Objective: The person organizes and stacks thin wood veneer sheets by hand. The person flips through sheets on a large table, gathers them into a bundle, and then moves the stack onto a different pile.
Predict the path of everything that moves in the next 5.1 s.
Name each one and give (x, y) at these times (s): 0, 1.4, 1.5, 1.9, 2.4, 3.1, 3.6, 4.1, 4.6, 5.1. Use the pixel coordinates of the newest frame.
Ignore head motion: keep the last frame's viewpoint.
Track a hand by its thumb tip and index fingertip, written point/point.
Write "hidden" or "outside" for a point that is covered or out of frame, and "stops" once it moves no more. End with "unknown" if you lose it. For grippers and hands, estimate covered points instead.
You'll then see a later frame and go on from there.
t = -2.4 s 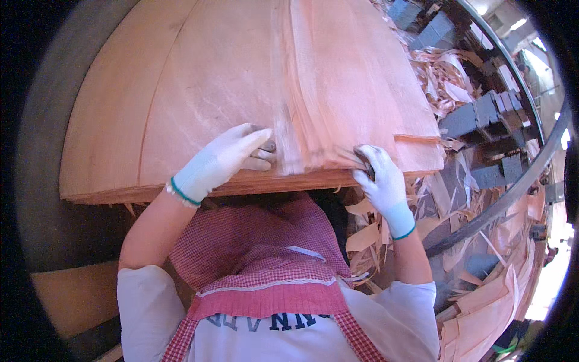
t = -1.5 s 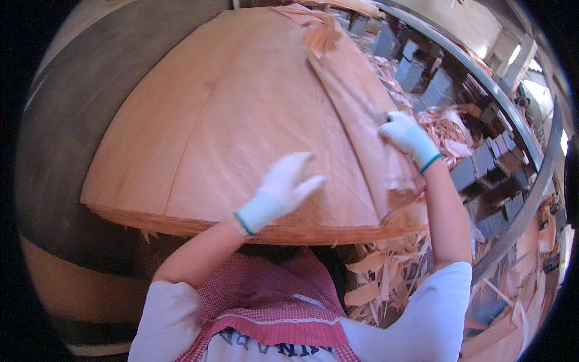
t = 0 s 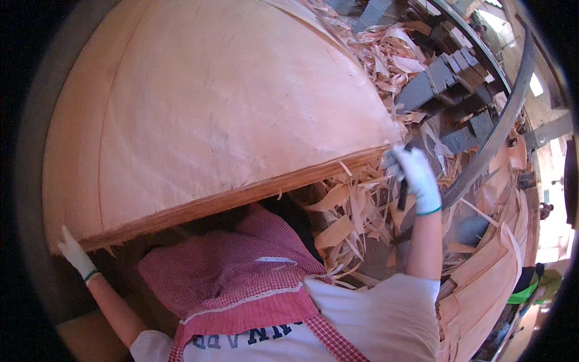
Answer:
black utility knife: (404, 181) (332, 181) (339, 174) (346, 203) hidden hidden hidden hidden hidden hidden
bundle of thin veneer sheets: (213, 109) (182, 142) (192, 131) (209, 123) (181, 124) (180, 113) (188, 72) stops
left hand: (64, 223)/(60, 227) (76, 227)/(78, 224) (74, 228)/(79, 222) (77, 233)/(72, 228) (75, 243)/(82, 244) (72, 233)/(67, 235) (71, 231)/(67, 228) (100, 252)/(98, 253) (364, 207)/(348, 199) (440, 117)/(422, 100)
right hand: (397, 143)/(390, 153) (346, 153)/(346, 156) (347, 152)/(348, 158) (348, 166)/(344, 171) (364, 207)/(364, 204) (302, 266)/(300, 243) (299, 306)/(310, 303) (368, 353)/(368, 352) (415, 319)/(412, 320) (414, 325)/(407, 321)

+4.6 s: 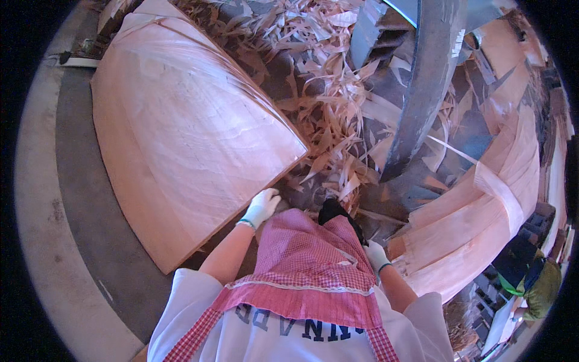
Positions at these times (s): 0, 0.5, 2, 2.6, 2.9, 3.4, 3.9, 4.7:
dark wooden board: (427, 81) (427, 81) hidden (100, 245) (143, 229) (182, 231) (205, 214) (190, 216)
black utility knife: hidden hidden (520, 255) hidden (145, 237) (266, 212) (257, 217) (296, 206)
left hand: (276, 198)/(274, 193) (314, 115)/(303, 102) unknown
right hand: (361, 244)/(365, 244) (362, 248)/(365, 244) (431, 225)/(450, 137) unknown

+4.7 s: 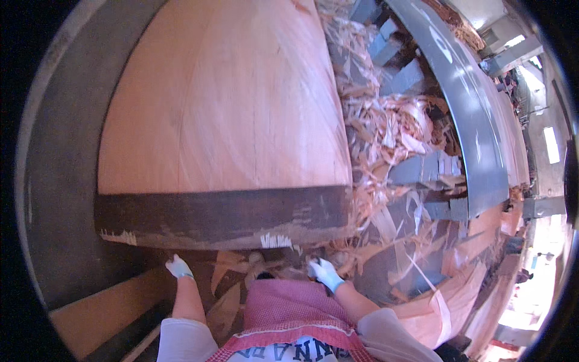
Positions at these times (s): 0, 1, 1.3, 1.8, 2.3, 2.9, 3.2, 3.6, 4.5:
black utility knife: (315, 263) (425, 187) (429, 137) (413, 58) outside outside outside outside outside
bundle of thin veneer sheets: (231, 104) (231, 104) (231, 104) (231, 104) (230, 28) (247, 10) (257, 1) outside outside
left hand: (174, 255)/(170, 259) (313, 183)/(310, 187) (310, 129)/(312, 133) (311, 13)/(314, 17) outside outside outside outside outside
right hand: (310, 262)/(312, 262) (418, 178)/(416, 182) (426, 133)/(424, 136) (409, 56)/(408, 59) outside outside outside outside outside

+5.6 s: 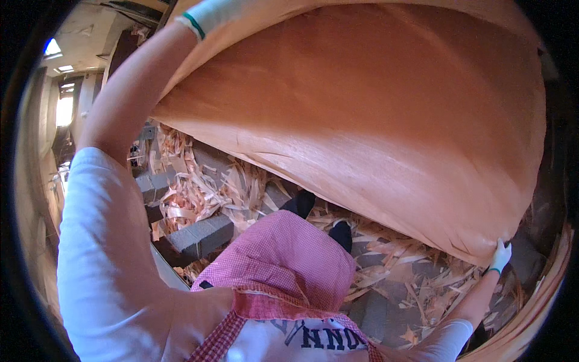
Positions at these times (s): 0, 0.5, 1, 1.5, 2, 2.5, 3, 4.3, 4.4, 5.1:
black utility knife: hidden hidden (456, 217) (434, 248) (428, 237) hidden hidden (402, 36) (403, 49) (389, 208)
bundle of thin veneer sheets: (308, 14) (383, 71) (395, 65) (390, 73) (395, 74) (397, 69) (362, 34) (281, 41) (271, 48) (283, 65)
left hand: outside (342, 101)/(354, 87) (358, 116)/(358, 91) (356, 37)/(348, 30) (326, 68)/(326, 59) (313, 190)/(327, 168) (342, 46)/(334, 28) (319, 52)/(319, 52) (315, 61)/(314, 65) (323, 188)/(323, 188)
right hand: (501, 238)/(507, 236) (500, 232)/(509, 239) (453, 221)/(460, 211) (431, 248)/(440, 245) (428, 234)/(431, 232) (428, 238)/(425, 225) (387, 278)/(381, 271) (409, 47)/(402, 22) (414, 54)/(405, 38) (395, 214)/(398, 206)

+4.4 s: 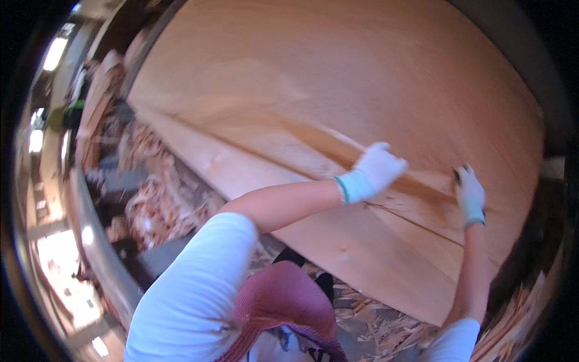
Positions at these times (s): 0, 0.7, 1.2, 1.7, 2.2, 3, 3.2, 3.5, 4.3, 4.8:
black utility knife: (457, 176) (394, 287) (394, 300) (365, 274) hidden hidden hidden (240, 262) hidden hidden
bundle of thin veneer sheets: (344, 118) (329, 124) (323, 116) (372, 98) stops
left hand: (394, 169)/(391, 172) (346, 269)/(345, 267) (335, 284)/(335, 278) (195, 231)/(198, 231) (140, 141)/(142, 142) (142, 165)/(144, 166) (161, 192)/(162, 194) (173, 181)/(175, 184) (362, 261)/(360, 252) (374, 271)/(369, 266)
right hand: (462, 185)/(463, 168) (396, 292)/(401, 287) (387, 302)/(391, 303) (357, 271)/(358, 275) (286, 240)/(292, 247) (211, 222)/(217, 230) (199, 220)/(206, 228) (229, 264)/(237, 269) unknown

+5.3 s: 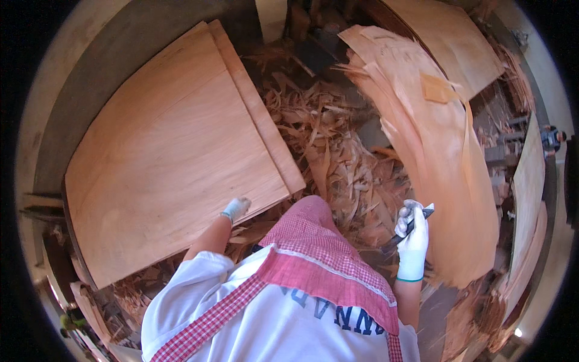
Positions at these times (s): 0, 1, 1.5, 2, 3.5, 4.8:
black utility knife: (407, 228) (313, 29) (222, 21) (221, 36) (224, 42) (205, 40)
bundle of thin veneer sheets: (172, 158) (172, 158) (172, 158) (168, 83) (107, 51) (153, 81)
left hand: (250, 201)/(250, 205) (245, 109)/(246, 112) (265, 110)/(269, 111) (219, 54)/(220, 59) (92, 24)/(87, 23) (178, 42)/(173, 49)
right hand: (418, 205)/(409, 202) (298, 22)/(297, 29) (216, 22)/(221, 24) (209, 36)/(214, 37) (223, 45)/(222, 45) (192, 42)/(194, 47)

